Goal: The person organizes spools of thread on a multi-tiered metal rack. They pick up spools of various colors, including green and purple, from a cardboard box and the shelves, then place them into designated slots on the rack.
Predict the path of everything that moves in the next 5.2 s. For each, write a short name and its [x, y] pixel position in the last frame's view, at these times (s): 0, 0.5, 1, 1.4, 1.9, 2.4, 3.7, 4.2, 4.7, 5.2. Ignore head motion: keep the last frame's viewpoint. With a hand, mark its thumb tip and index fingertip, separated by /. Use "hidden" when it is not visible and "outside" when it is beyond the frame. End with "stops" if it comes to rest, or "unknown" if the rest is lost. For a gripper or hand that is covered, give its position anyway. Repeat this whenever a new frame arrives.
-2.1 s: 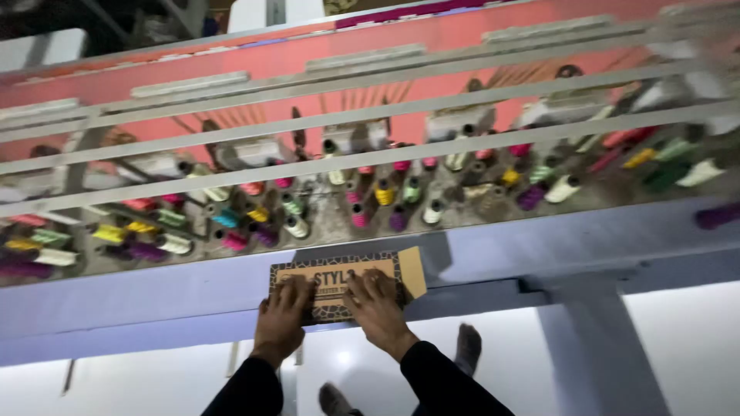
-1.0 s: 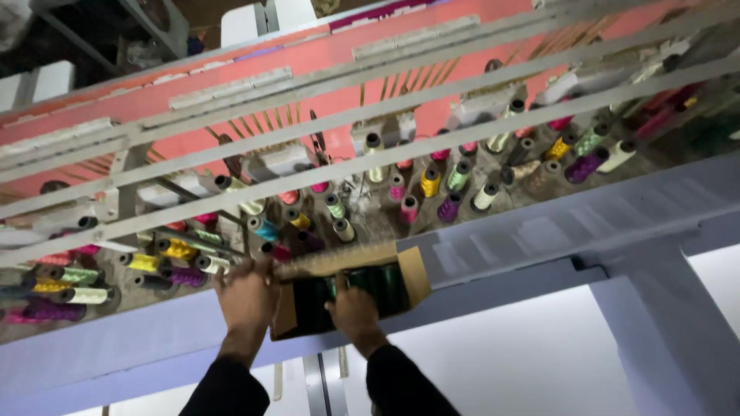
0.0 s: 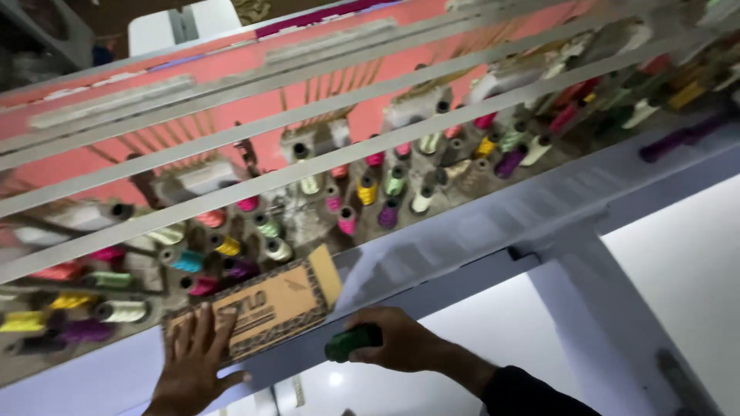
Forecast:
STYLO cardboard thread box: [249, 314] [275, 305] stops
dark green thread spool: [353, 342] [564, 205] [559, 195] [507, 158] [503, 183] [521, 160] stops
purple thread spool: [510, 162] [510, 162] [510, 162] [510, 162] [522, 151] [579, 200] [621, 93] [666, 139] [613, 248] [646, 248]
left hand: [250, 377]/[230, 315] [502, 250]/[511, 278] [560, 183]/[550, 207] [481, 158]/[483, 176] [508, 191]/[488, 180] [486, 180]/[482, 184] [588, 141]/[576, 140] [604, 129]/[598, 126] [491, 138]/[491, 140] [422, 205]/[410, 202]
right hand: [352, 359]/[346, 331] [583, 206]/[530, 207] [547, 218]/[545, 201] [533, 258]/[537, 261] [520, 167]/[507, 148] [575, 203]/[571, 182] [602, 91]/[600, 73] [619, 171]/[636, 140] [565, 209]/[552, 210] [547, 248]/[536, 249]

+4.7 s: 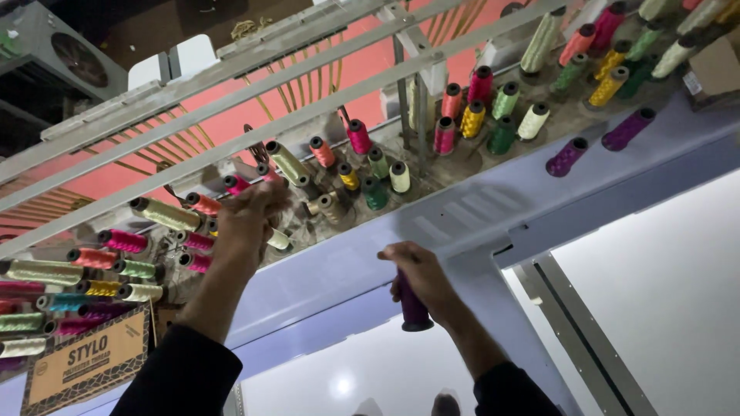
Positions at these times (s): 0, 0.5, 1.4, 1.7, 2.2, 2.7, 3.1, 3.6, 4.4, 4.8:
STYLO cardboard thread box: [92, 358] [92, 358] [92, 358] [92, 358] [92, 358] [92, 358] [92, 358] [92, 358] [92, 359] [108, 343]
purple thread spool: [414, 300] [456, 298] [526, 293] [512, 298] [431, 294] [473, 310] [443, 235] [438, 219] [453, 227] [453, 227]
left hand: [267, 187]/[280, 186] [266, 245]/[260, 241] [336, 172]/[340, 176] [350, 177]/[341, 162] [420, 269]/[405, 292] [391, 285]/[391, 290] [398, 351]/[401, 311] [293, 369]/[282, 333] [78, 377]/[65, 352] [96, 378]/[81, 349]
right hand: [388, 251]/[388, 250] [375, 294]/[374, 292] [451, 278]/[467, 276] [439, 289]/[450, 279] [410, 303]/[423, 290] [404, 292]/[411, 299] [434, 236]/[440, 226] [420, 224]/[437, 204] outside [139, 415]/[142, 415]

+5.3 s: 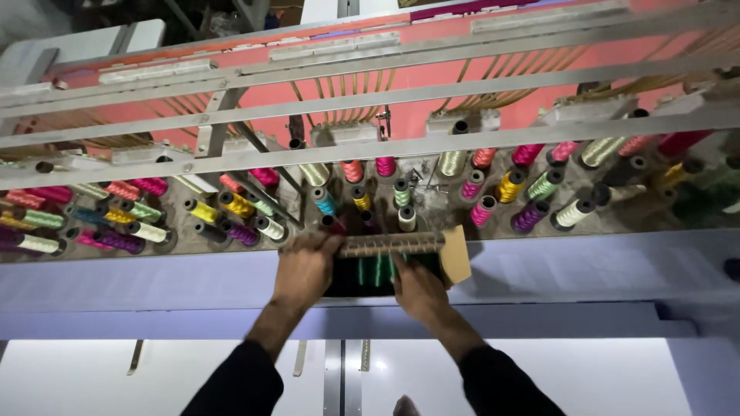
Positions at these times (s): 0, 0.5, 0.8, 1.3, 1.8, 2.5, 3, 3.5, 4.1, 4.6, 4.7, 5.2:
STYLO cardboard thread box: [376, 263] [309, 279] [287, 282] [280, 285] stops
dark green thread spool: [400, 269] [346, 294] [354, 304] [474, 241] [499, 257] [434, 219] [398, 245] [502, 222] [518, 216] stops
purple thread spool: [530, 216] [530, 216] [530, 216] [530, 216] [530, 216] [530, 216] [526, 215] [605, 233] [591, 305] [531, 302] [522, 301] [512, 319]
left hand: [331, 253]/[341, 239] [234, 286]/[247, 253] [255, 299]/[258, 271] [409, 258]/[417, 289] [477, 272]/[462, 282] [432, 209]/[441, 228] [402, 242]/[405, 263] [522, 233]/[506, 218] [490, 253]/[482, 251] [463, 341]/[469, 353] [429, 347]/[437, 359] [494, 265]/[483, 286]
right hand: [397, 281]/[397, 273] [340, 310]/[346, 291] [350, 308]/[355, 286] [499, 236]/[465, 218] [503, 280]/[491, 268] [516, 261]/[514, 263] [500, 239]/[503, 220] [610, 231]/[606, 214] [588, 299]/[570, 287] [523, 294]/[493, 288] [513, 294]/[486, 285] [494, 311]/[484, 305]

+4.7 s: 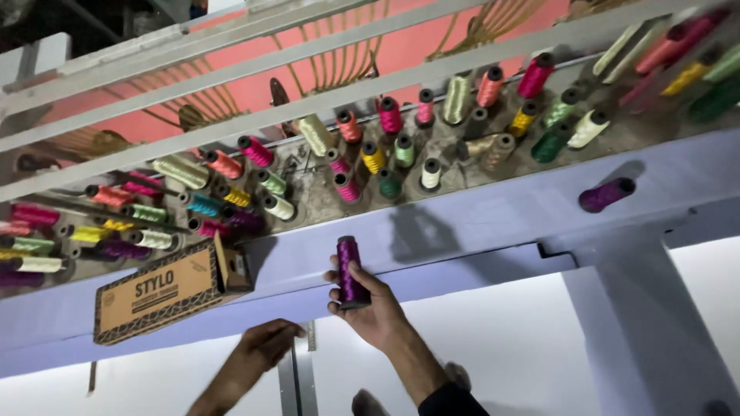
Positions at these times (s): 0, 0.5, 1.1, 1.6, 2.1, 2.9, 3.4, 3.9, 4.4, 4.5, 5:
purple thread spool: [351, 272] [336, 290] [504, 262] [342, 151] [321, 150] [376, 261] [306, 306] hidden hidden hidden hidden
left hand: [294, 328]/[303, 337] [321, 242]/[341, 260] [316, 178]/[332, 186] [329, 187]/[330, 187] [335, 186]/[342, 184] [313, 169]/[324, 178] [303, 173]/[319, 184] [337, 190]/[349, 196] [324, 166]/[332, 169] [318, 157]/[328, 160] [332, 276]/[344, 275]
right hand: [349, 265]/[334, 260] [327, 285]/[326, 281] [518, 271]/[513, 262] [339, 156]/[378, 118] [354, 185]/[377, 146] [400, 231]/[389, 244] [303, 300]/[304, 302] [305, 297]/[310, 319] [270, 310]/[285, 326] [274, 317]/[289, 319] [291, 307]/[297, 320]

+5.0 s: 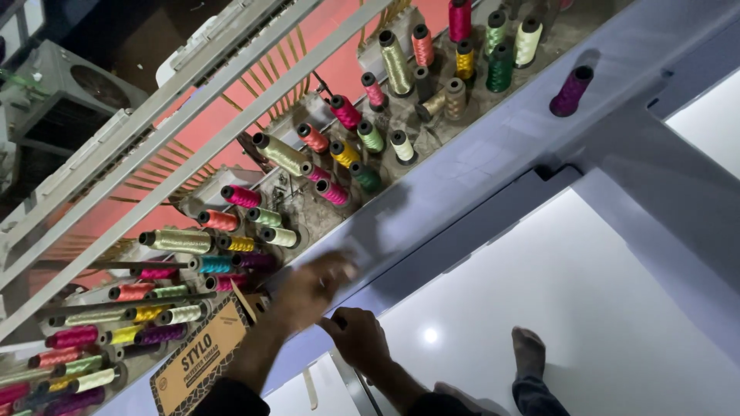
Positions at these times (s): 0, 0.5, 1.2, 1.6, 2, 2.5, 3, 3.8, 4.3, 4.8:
STYLO cardboard thread box: [206, 356] [206, 356] [206, 356] [206, 356] [206, 356] [206, 356] [203, 356] [191, 366] [133, 408] outside
purple thread spool: hidden hidden [407, 348] [407, 279] [406, 208] [419, 209] stops
left hand: [345, 271]/[357, 267] [350, 294]/[331, 299] [339, 308]/[335, 305] [348, 309]/[345, 290] [379, 373]/[384, 341] [307, 374]/[312, 347] [238, 351]/[218, 326] [153, 380]/[148, 352] outside/[120, 402] outside/[118, 412]
right hand: [327, 321]/[338, 332] [323, 320]/[349, 338] [348, 322]/[346, 333] [361, 298]/[357, 295] [403, 221]/[400, 209] [344, 258]/[340, 245] [266, 342]/[241, 329] [255, 339]/[249, 323] [205, 378]/[198, 360] [193, 373]/[195, 356]

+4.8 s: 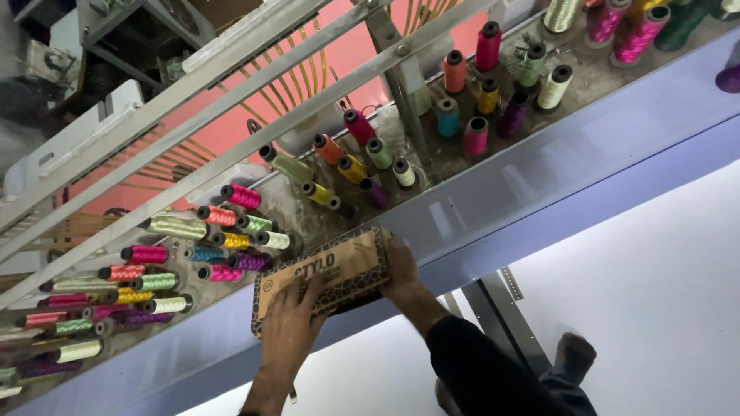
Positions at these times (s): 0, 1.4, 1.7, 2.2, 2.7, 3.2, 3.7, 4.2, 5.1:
STYLO cardboard thread box: [324, 281] [371, 251] stops
dark green thread spool: hidden [593, 149] [587, 150] [568, 151] [565, 154] [552, 167] [589, 152] [572, 156] [544, 186]
left hand: [323, 315]/[317, 274] [486, 200]/[494, 214] [498, 198]/[501, 208] [595, 166]/[592, 155] [560, 177]/[555, 168] [568, 174]/[565, 172] [528, 188]/[534, 187] [540, 196]/[512, 182] [484, 191]/[489, 209]
right hand: [373, 255]/[375, 239] [618, 136]/[554, 137] [606, 130]/[558, 142] [577, 133]/[551, 145] [581, 137]/[547, 140] [565, 151]/[536, 163] [595, 144]/[580, 138] [556, 153]/[573, 149] [551, 171]/[528, 192]

